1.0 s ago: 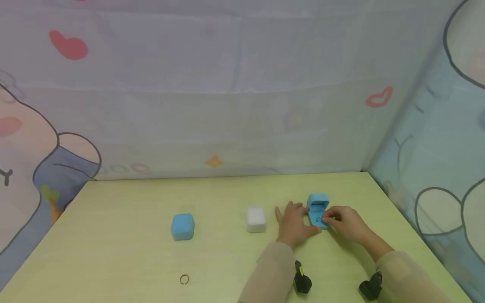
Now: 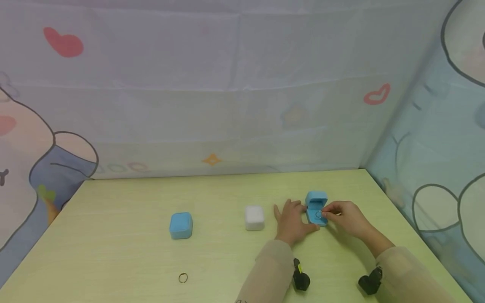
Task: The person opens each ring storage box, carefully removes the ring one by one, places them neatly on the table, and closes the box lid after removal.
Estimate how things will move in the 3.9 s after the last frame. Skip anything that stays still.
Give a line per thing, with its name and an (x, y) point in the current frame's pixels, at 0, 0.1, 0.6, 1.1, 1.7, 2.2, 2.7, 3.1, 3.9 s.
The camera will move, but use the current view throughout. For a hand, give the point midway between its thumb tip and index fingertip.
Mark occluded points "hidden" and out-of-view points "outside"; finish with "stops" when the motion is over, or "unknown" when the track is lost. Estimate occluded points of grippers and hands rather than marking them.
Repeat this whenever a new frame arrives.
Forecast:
small metal ring: (319, 215) (320, 216) (321, 218) (322, 220) (323, 224) (324, 226) (323, 228) (323, 229) (324, 236)
right hand: (315, 210) (315, 210) (316, 212) (318, 214) (319, 218) (319, 220) (319, 221) (319, 222) (320, 228)

